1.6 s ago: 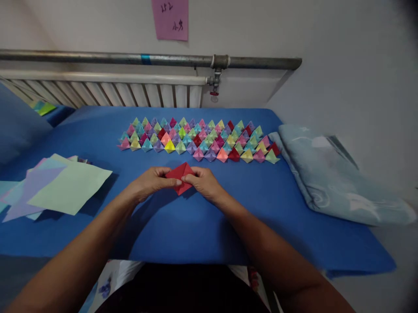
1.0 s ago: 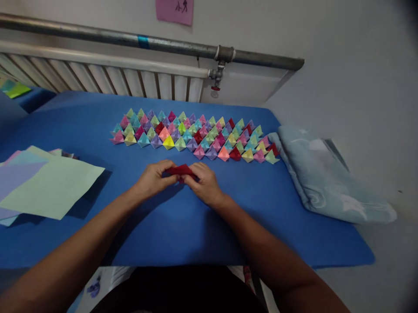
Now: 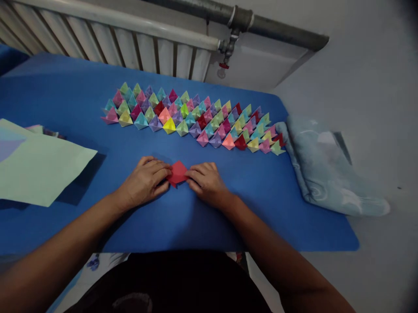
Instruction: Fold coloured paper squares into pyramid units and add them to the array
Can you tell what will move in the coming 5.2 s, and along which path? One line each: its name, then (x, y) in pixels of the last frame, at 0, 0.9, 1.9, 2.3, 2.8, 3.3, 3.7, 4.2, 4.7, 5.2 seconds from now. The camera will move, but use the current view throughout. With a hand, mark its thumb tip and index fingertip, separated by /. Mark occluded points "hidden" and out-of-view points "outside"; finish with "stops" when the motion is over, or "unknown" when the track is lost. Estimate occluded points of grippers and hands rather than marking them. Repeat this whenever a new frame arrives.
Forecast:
left hand: (169, 179)/(173, 177) (173, 167)/(165, 171) (174, 167)/(173, 167) (175, 168)/(178, 169) (175, 168)/(180, 164) (161, 163)/(163, 158) (164, 167)/(163, 163) (170, 177)/(179, 171) (168, 179)/(179, 171) (169, 180)/(180, 173)
right hand: (186, 179)/(183, 176) (189, 170)/(191, 175) (190, 169)/(192, 173) (192, 169)/(189, 169) (182, 180)/(174, 174) (182, 180)/(173, 174) (183, 180)/(174, 174) (183, 180)/(174, 174) (187, 172)/(176, 166) (194, 179)/(180, 169)

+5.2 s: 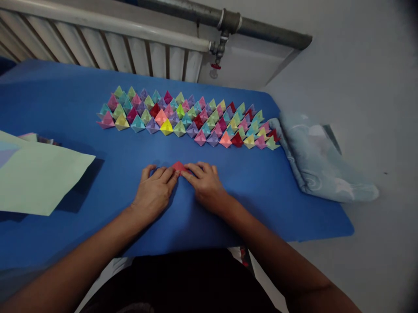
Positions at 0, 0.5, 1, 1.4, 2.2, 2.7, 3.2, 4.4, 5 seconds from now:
red origami paper: (179, 168) (181, 170) (183, 168) (173, 156) (172, 153) (173, 160) (173, 159) (175, 155) (174, 163)
left hand: (170, 181)/(180, 173) (176, 173)/(178, 173) (179, 170)/(179, 170) (168, 158)/(173, 155) (172, 152)/(168, 147) (177, 158)/(177, 155) (170, 159)/(173, 161) (173, 153)/(170, 152) (177, 150)/(173, 154)
right hand: (194, 179)/(179, 169) (213, 178)/(200, 172) (212, 172)/(203, 170) (192, 150)/(187, 145) (186, 149)/(183, 149) (183, 154)/(179, 153) (173, 164)/(172, 157) (182, 157)/(178, 155) (177, 158)/(183, 152)

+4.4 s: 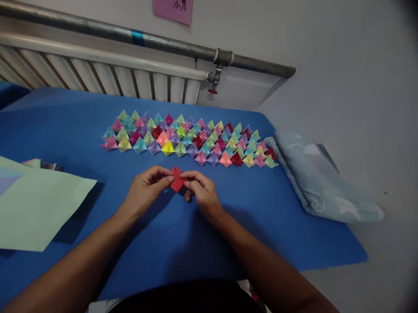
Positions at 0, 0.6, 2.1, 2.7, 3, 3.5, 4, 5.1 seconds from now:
red origami paper: (177, 179) (176, 187) (174, 184) (174, 191) (177, 197) stops
left hand: (175, 177)/(172, 175) (179, 175)/(175, 177) (174, 173)/(170, 180) (179, 179)/(173, 185) (182, 184)/(176, 191) (175, 187)/(178, 190) (174, 186)/(176, 183) (166, 202)/(174, 197)
right hand: (184, 180)/(180, 178) (179, 182)/(185, 175) (172, 190)/(179, 186) (179, 185)/(181, 178) (181, 188)/(182, 181) (182, 192)/(179, 191) (180, 192)/(176, 191) (181, 198)/(175, 196)

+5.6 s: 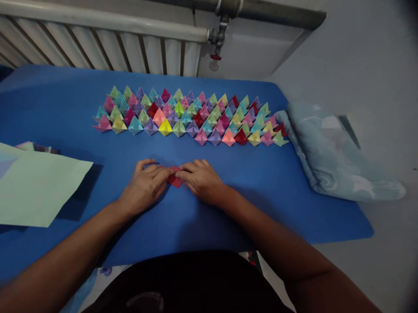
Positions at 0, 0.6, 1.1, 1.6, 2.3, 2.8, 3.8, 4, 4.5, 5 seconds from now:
left hand: (169, 176)/(175, 174) (172, 181)/(171, 179) (173, 184)/(172, 180) (172, 178)/(173, 178) (172, 178)/(173, 179) (173, 178)/(178, 172) (171, 171)/(171, 172) (170, 170)/(170, 171) (170, 171)/(174, 171) (166, 172)/(175, 173)
right hand: (181, 179)/(175, 175) (182, 183)/(179, 179) (181, 181)/(180, 180) (183, 182)/(181, 180) (185, 178)/(183, 180) (185, 178)/(183, 179) (183, 171)/(184, 175) (183, 170)/(184, 174) (184, 170)/(184, 173) (185, 170)/(189, 173)

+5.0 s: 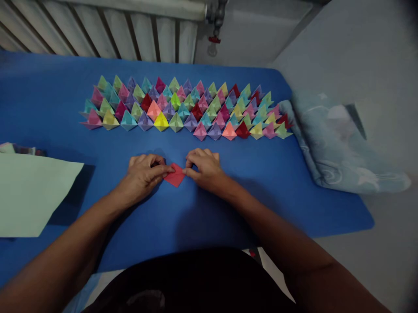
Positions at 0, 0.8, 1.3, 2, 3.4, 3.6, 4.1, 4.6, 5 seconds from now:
left hand: (163, 171)/(173, 172) (159, 187)/(173, 179) unknown
right hand: (183, 169)/(187, 171) (184, 169)/(187, 170) (183, 169)/(186, 170) (180, 164)/(182, 157) (182, 179)/(176, 174) (184, 181)/(176, 174) (185, 181)/(182, 180) (186, 178)/(187, 180) (186, 174)/(188, 179)

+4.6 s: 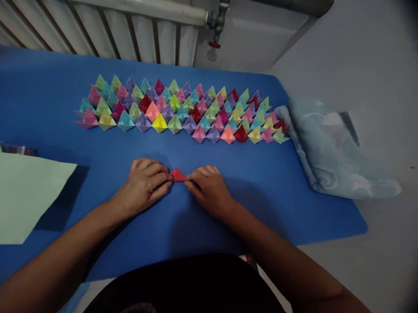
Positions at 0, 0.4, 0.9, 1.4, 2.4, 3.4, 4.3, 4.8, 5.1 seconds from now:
left hand: (171, 181)/(172, 181) (169, 175)/(166, 180) (169, 174)/(165, 179) (168, 174)/(163, 177) (171, 179)/(177, 176) (154, 188)/(169, 181) (154, 189)/(169, 181) (176, 178)/(179, 177) (176, 177)/(179, 174)
right hand: (184, 181)/(185, 182) (184, 176)/(186, 181) (186, 174)/(186, 180) (185, 174)/(187, 179) (185, 176)/(189, 176) (173, 176)/(174, 174) (177, 179)/(175, 173) (183, 172)/(183, 163) (186, 165)/(188, 158)

